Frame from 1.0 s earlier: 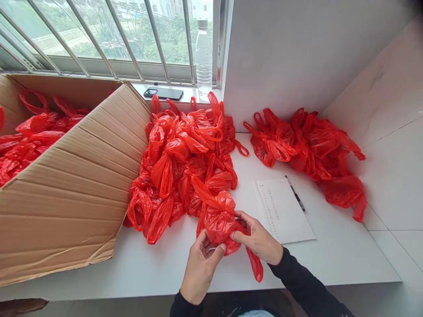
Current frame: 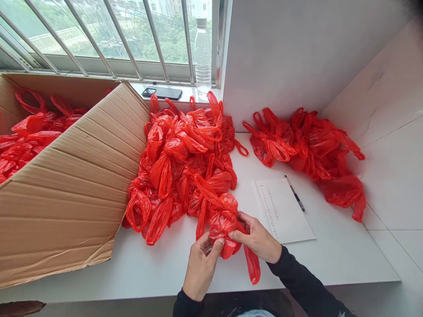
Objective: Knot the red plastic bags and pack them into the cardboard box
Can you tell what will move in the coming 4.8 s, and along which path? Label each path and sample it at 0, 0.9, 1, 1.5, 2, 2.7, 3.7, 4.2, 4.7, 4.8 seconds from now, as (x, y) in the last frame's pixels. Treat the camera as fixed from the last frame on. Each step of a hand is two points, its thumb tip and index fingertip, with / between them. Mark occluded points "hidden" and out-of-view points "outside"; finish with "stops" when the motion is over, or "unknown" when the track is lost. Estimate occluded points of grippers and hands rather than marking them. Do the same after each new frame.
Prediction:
knotted red plastic bag: (224, 225) (225, 226) (225, 225) (226, 227) (212, 199) (208, 188) (202, 186) stops
knotted red plastic bag: (266, 148) (266, 148) (266, 148) (266, 148) (266, 148) (266, 148) (262, 143) (260, 152) (253, 208) (256, 216)
left hand: (225, 239)/(227, 235) (221, 235)/(230, 232) (227, 239)/(231, 231) (229, 243)/(227, 228) (207, 220)/(209, 206) (209, 206)/(213, 188) (204, 205)/(206, 189) (233, 202)/(236, 200) (249, 212)/(250, 207) (250, 219)/(250, 210)
right hand: (229, 236)/(225, 218) (232, 247)/(226, 222) (232, 243)/(226, 222) (236, 225)/(228, 221) (221, 211)/(218, 194) (223, 200)/(221, 190) (258, 164)/(258, 156) (270, 166)/(266, 160) (284, 220)/(272, 215) (282, 212)/(270, 207)

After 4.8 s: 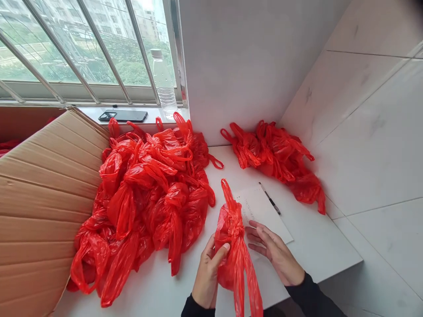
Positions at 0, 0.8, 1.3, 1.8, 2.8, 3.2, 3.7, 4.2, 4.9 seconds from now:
knotted red plastic bag: (231, 242) (230, 255) (230, 260) (228, 262) (227, 269) (228, 273) (226, 270) (219, 262) (215, 256)
left hand: (229, 244)/(229, 232) (227, 259)/(230, 259) (228, 259)/(231, 253) (226, 257)/(227, 244) (226, 256)/(223, 242) (224, 254)/(227, 244) (223, 256)/(219, 240) (218, 256)/(214, 237) (216, 257)/(210, 237)
right hand: (260, 228)/(249, 223) (244, 229)/(238, 230) (239, 233)/(234, 233) (234, 253)/(226, 235) (233, 250)/(230, 225) (232, 245)/(228, 237) (234, 237)/(229, 228) (230, 251)/(225, 244) (230, 248)/(223, 238)

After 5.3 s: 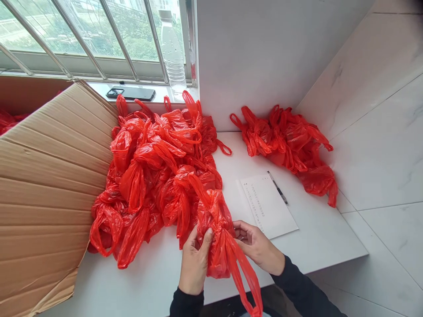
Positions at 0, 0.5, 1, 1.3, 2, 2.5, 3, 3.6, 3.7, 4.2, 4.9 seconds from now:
knotted red plastic bag: (217, 232) (219, 230) (220, 231) (220, 230) (222, 228) (224, 233) (230, 240) (230, 250) (229, 249) (229, 252) (224, 245)
left hand: (211, 230)/(207, 216) (223, 245)/(212, 214) (224, 241)/(217, 220) (224, 238)/(217, 223) (228, 244)/(216, 223) (214, 229)/(219, 218) (229, 247)/(225, 229) (230, 242)/(231, 235) (229, 242)/(229, 238) (229, 241)/(229, 240) (221, 240)/(218, 222)
right hand: (230, 243)/(224, 229) (235, 235)/(227, 221) (231, 246)/(228, 222) (231, 240)/(230, 232) (234, 231)/(235, 230) (234, 240)/(230, 237) (242, 221)/(239, 210) (236, 227)/(234, 223) (235, 229)/(233, 219) (232, 231)/(230, 215) (235, 225)/(229, 214)

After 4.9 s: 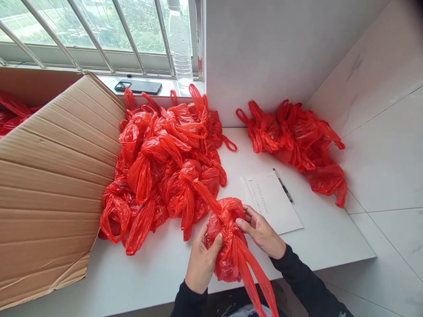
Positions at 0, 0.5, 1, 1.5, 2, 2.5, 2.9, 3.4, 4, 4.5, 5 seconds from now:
knotted red plastic bag: (227, 238) (227, 236) (226, 238) (228, 239) (230, 227) (230, 224) (230, 222) (229, 222) (228, 224) (229, 221) (228, 221)
left hand: (224, 233)/(221, 216) (228, 235)/(226, 218) (225, 232)/(227, 221) (220, 231)/(220, 214) (226, 238)/(220, 216) (228, 236)/(228, 226) (225, 231)/(226, 222) (231, 237)/(228, 224) (226, 228)/(226, 220) (235, 242)/(229, 223) (231, 235)/(227, 224)
right hand: (238, 220)/(233, 209) (238, 220)/(232, 209) (238, 221)/(230, 213) (242, 215)/(233, 208) (240, 224)/(237, 204) (237, 232)/(237, 207) (237, 238)/(236, 208) (240, 229)/(238, 207) (236, 237)/(232, 214) (236, 241)/(233, 211) (237, 236)/(233, 215)

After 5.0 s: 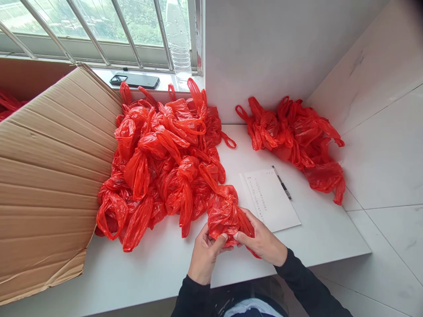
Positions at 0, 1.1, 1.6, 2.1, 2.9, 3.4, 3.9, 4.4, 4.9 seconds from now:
knotted red plastic bag: (226, 217) (226, 214) (226, 232) (224, 234) (234, 244) (227, 234) (230, 233) (231, 231) (231, 226)
left hand: (229, 232)/(225, 221) (224, 230)/(227, 234) (209, 217)/(222, 212) (216, 224)/(212, 210) (222, 226)/(223, 214) (221, 227)/(217, 211) (226, 232)/(218, 210) (228, 233)/(221, 213) (229, 230)/(221, 214)
right hand: (235, 233)/(231, 212) (234, 224)/(231, 207) (241, 241)/(231, 229) (245, 225)/(240, 218) (238, 216)/(235, 208) (237, 231)/(234, 220) (241, 224)/(236, 216) (242, 228)/(238, 213) (241, 228)/(238, 210)

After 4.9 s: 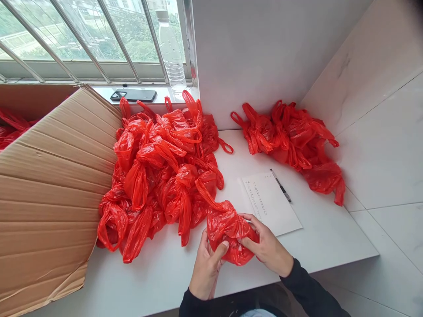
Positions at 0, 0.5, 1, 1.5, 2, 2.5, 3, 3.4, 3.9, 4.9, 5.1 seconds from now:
knotted red plastic bag: (229, 233) (229, 230) (228, 227) (229, 228) (228, 229) (234, 226) (242, 230) (239, 236) (241, 238) (238, 236) (238, 233)
left hand: (227, 237)/(220, 221) (225, 236)/(226, 233) (227, 237)/(225, 226) (230, 238)/(226, 233) (226, 238)/(227, 233) (231, 246)/(229, 222) (215, 234)/(210, 219) (211, 232)/(209, 230) (210, 230)/(209, 233) (212, 234)/(211, 225) (221, 240)/(212, 220)
right hand: (239, 235)/(236, 217) (238, 238)/(235, 216) (239, 234)/(236, 216) (239, 238)/(236, 218) (238, 238)/(232, 220) (240, 233)/(239, 206) (252, 216)/(237, 228) (248, 224)/(239, 227) (248, 224)/(243, 228) (248, 221)/(232, 218) (249, 220)/(237, 224)

